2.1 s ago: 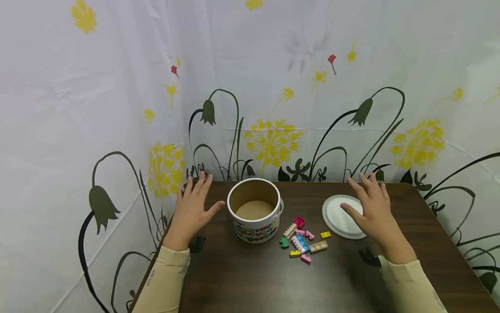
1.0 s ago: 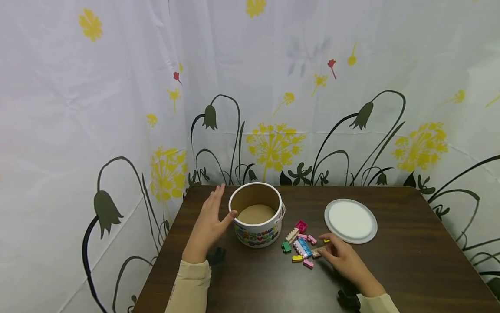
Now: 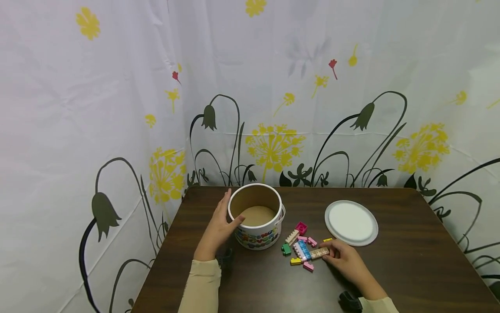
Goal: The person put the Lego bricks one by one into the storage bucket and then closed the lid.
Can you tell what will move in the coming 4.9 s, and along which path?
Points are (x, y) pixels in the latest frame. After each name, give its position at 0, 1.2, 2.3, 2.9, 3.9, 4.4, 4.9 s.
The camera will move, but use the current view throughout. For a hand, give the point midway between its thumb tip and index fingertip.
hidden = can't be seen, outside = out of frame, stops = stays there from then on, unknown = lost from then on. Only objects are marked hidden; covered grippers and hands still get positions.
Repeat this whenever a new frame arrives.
long beige Lego brick: (320, 253) (323, 242) (323, 214) (298, 195) (262, 184) (258, 189) (256, 218)
right hand: (311, 250) (314, 243) (318, 214) (295, 192) (254, 177) (250, 180) (246, 181)

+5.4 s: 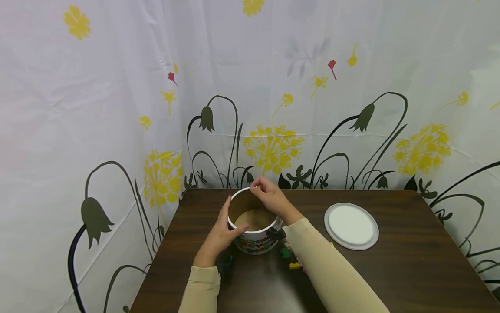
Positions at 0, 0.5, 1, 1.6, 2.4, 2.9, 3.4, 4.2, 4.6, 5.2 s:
small yellow Lego brick: (328, 245) (328, 245) (328, 245) (328, 245) (328, 245) (328, 243) (329, 240) (332, 237) (330, 237) (306, 217)
right hand: (242, 188) (251, 192) (263, 202) (301, 213) (318, 236) (318, 242) (317, 241) (322, 234) (321, 235) (297, 211)

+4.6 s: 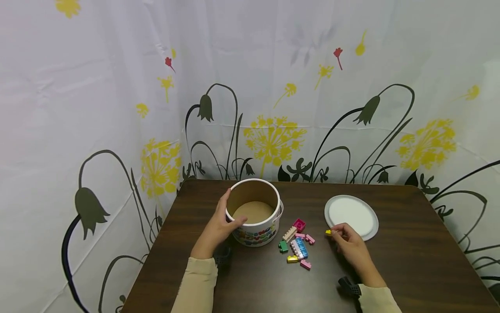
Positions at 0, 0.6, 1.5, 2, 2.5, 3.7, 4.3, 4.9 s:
small yellow Lego brick: (329, 232) (305, 211) (253, 183) (257, 184) (256, 206) hidden hidden hidden
right hand: (320, 229) (297, 205) (246, 176) (247, 177) (246, 177) (246, 188) (273, 195) (298, 216)

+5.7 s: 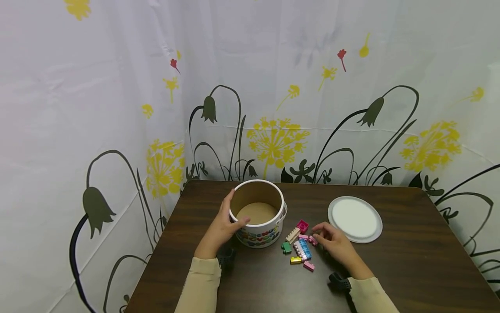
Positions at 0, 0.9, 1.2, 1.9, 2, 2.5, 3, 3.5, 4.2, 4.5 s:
small light pink Lego brick: (313, 240) (314, 240) (317, 235) (320, 235) (320, 231) (302, 212) (263, 188) (250, 187) (254, 189) (254, 189)
right hand: (301, 232) (300, 238) (304, 235) (304, 232) (304, 228) (288, 210) (254, 188) (241, 181) stops

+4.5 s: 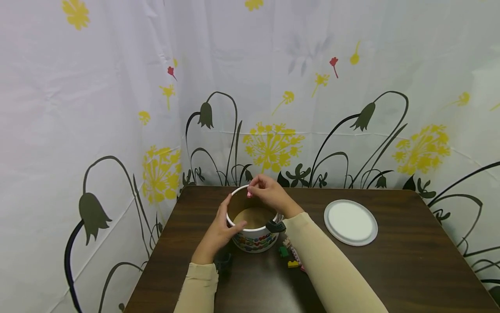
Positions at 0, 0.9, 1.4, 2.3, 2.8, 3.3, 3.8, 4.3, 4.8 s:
right hand: (239, 188) (242, 186) (242, 190) (271, 212) (295, 222) (294, 226) (292, 231) stops

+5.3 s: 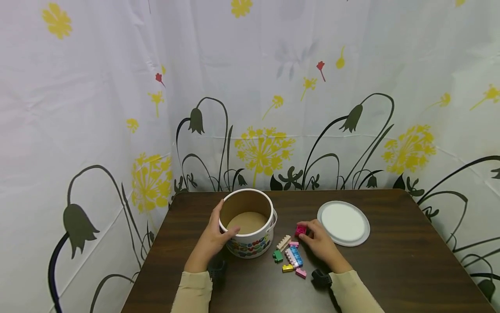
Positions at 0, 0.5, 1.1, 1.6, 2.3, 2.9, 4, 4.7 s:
square magenta Lego brick: (301, 230) (304, 227) (306, 227) (311, 224) (297, 201) (258, 180) (248, 187) (253, 217)
right hand: (288, 228) (291, 226) (293, 226) (297, 220) (286, 199) (253, 179) (239, 184) (239, 186)

